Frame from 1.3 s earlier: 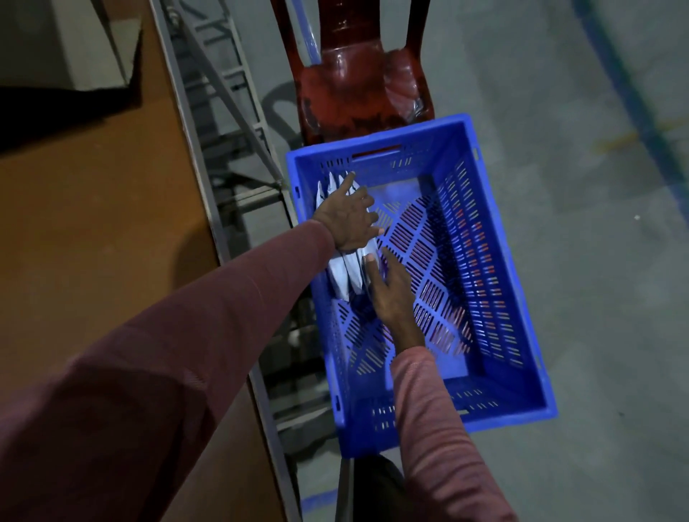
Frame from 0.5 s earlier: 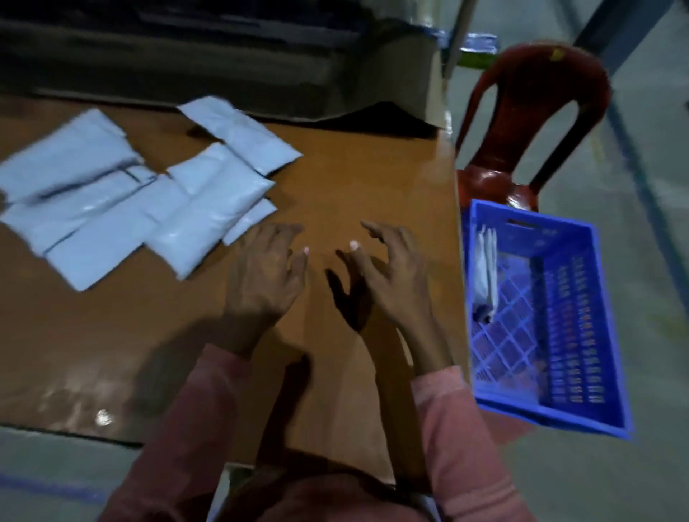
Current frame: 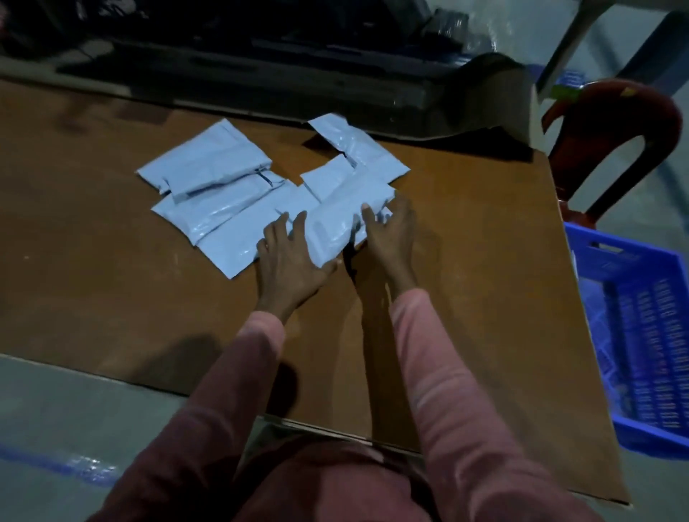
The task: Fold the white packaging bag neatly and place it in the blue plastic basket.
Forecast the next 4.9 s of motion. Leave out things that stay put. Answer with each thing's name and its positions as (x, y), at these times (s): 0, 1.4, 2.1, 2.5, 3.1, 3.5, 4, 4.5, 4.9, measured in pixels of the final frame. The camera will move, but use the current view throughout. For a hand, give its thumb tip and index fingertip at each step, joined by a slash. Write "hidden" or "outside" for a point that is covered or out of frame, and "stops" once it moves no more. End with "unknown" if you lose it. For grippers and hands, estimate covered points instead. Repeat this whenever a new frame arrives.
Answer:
white packaging bag: (344, 219) (419, 290) (420, 294) (420, 295) (415, 296) stops
left hand: (339, 263)/(301, 218) (396, 357)/(401, 283) (404, 348)/(400, 283) (395, 333)/(384, 276) (387, 285)/(390, 263) (388, 280)/(382, 258) (387, 280)/(381, 256) (390, 267)/(391, 251) (389, 266)/(388, 245)
right hand: (362, 208)/(382, 199) (409, 346)/(418, 278) (401, 350)/(417, 279) (400, 326)/(416, 279) (423, 296)/(421, 285) (409, 278)/(412, 264) (406, 274)/(412, 258) (412, 261)/(415, 260) (409, 258)/(422, 245)

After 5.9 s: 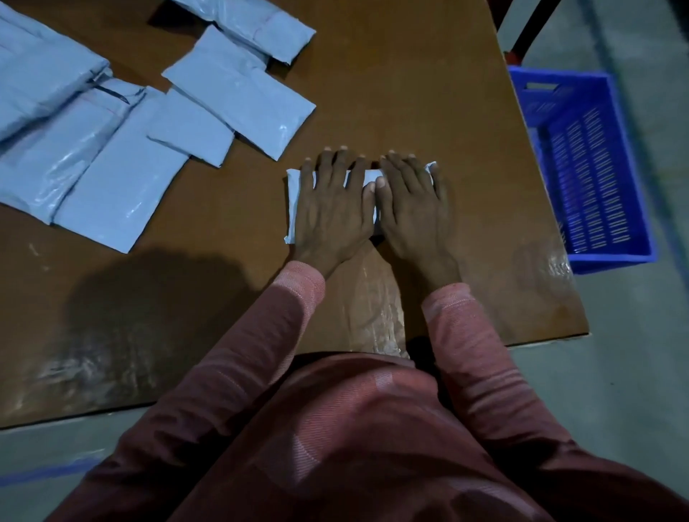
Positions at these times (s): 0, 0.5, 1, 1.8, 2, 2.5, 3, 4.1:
left hand: (370, 183)/(357, 160) (368, 181)/(354, 153) (367, 182)/(356, 153) (380, 198)/(380, 172) (381, 196)/(380, 171) (386, 203)/(382, 171) (381, 196)/(378, 172) (322, 231)/(313, 187)
right hand: (389, 181)/(392, 159) (390, 177)/(392, 153) (396, 206)/(403, 180) (411, 187)/(407, 173) (411, 189)/(406, 172) (426, 246)/(417, 210) (407, 195)/(403, 171) (381, 222)/(378, 175)

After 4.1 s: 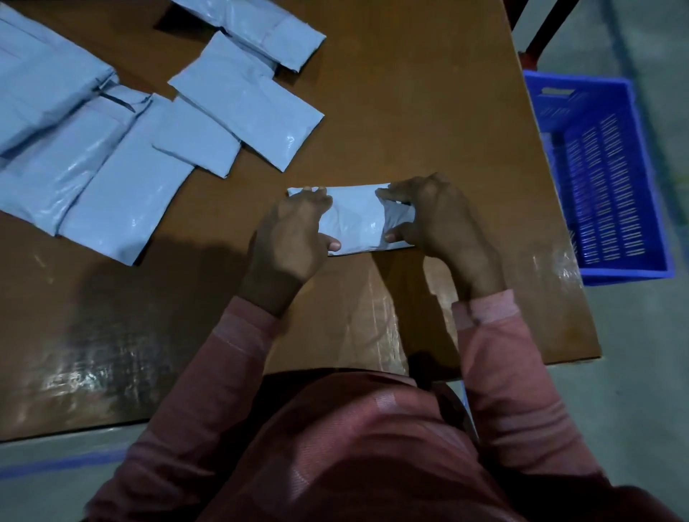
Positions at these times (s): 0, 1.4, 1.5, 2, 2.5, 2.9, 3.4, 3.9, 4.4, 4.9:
left hand: (328, 245)/(320, 200) (307, 248)/(302, 191) (307, 247)/(300, 190) (308, 269)/(314, 233) (301, 255)/(309, 223) (311, 237)/(312, 207) (344, 224)/(342, 191) (363, 233)/(363, 192) (369, 242)/(370, 198) (374, 248)/(370, 199)
right hand: (388, 237)/(386, 189) (348, 237)/(342, 188) (343, 242)/(338, 194) (352, 270)/(341, 251) (360, 249)/(349, 218) (352, 239)/(336, 208) (380, 209)/(379, 187) (387, 216)/(392, 193) (403, 211)/(406, 187) (404, 214)/(412, 190)

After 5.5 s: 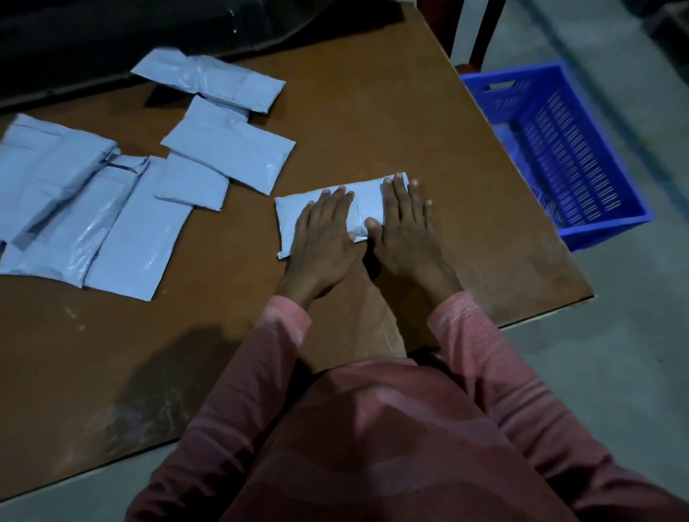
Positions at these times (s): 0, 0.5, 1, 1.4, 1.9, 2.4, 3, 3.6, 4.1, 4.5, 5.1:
white packaging bag: (344, 213) (364, 201) (541, 100) (564, 97) (523, 120) (492, 137) stops
left hand: (353, 225)/(347, 193) (353, 221)/(336, 183) (516, 85)/(540, 63) (556, 61)/(562, 68) (501, 130)/(524, 112) (491, 145)/(499, 135) (492, 152)/(502, 145) (489, 156)/(500, 136) (492, 154)/(498, 137) (539, 122)/(533, 120) (317, 186)/(309, 162)
right hand: (373, 219)/(393, 182) (402, 224)/(388, 158) (567, 114)/(584, 99) (587, 107)/(590, 105) (538, 141)/(542, 146) (501, 155)/(503, 156) (511, 157)/(509, 160) (506, 166)/(509, 155) (503, 161)/(505, 156) (529, 118)/(531, 112) (417, 144)/(412, 122)

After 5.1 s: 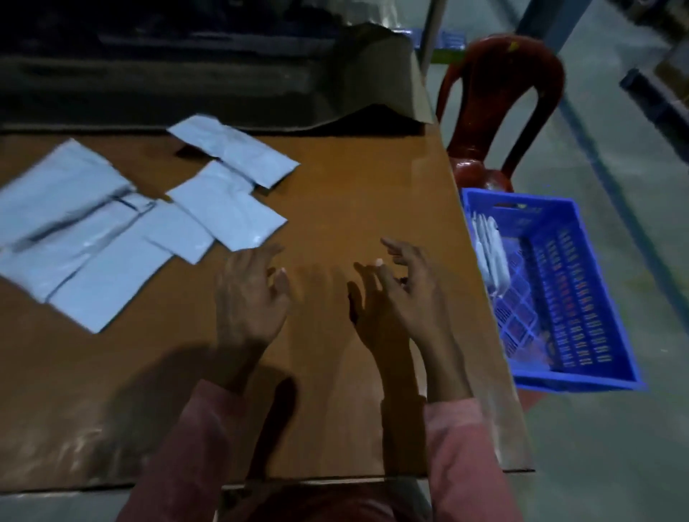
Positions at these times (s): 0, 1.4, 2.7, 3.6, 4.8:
white packaging bag: (227, 208) (367, 276) stops
left hand: (279, 272)/(280, 248) (333, 294)/(327, 275) (350, 287)/(346, 254) (353, 271)/(354, 246) (353, 273)/(352, 248)
right hand: (381, 260)/(384, 237) (394, 303)/(396, 265) (375, 291)/(383, 261) (377, 269)/(391, 246) (376, 271)/(392, 248)

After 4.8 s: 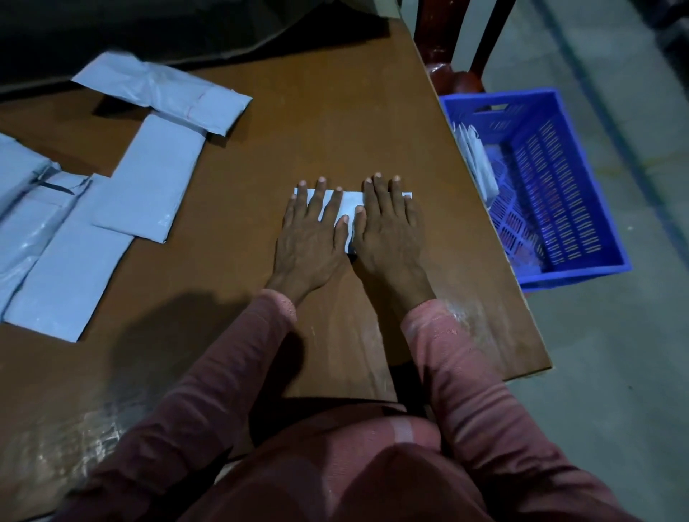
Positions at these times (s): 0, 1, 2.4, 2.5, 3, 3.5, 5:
white packaging bag: (352, 223) (352, 224) (349, 227) (352, 227) (361, 230) (452, 218) (499, 159)
left hand: (341, 218)/(333, 190) (334, 223)/(327, 196) (315, 245)/(327, 231) (335, 231)/(336, 200) (352, 242)/(345, 214) (414, 182)/(421, 176) (468, 183)/(472, 162)
right hand: (365, 211)/(377, 182) (373, 218)/(383, 201) (384, 259)/(381, 263) (386, 248)/(383, 253) (407, 238)/(416, 197) (476, 248)/(481, 241) (506, 186)/(507, 183)

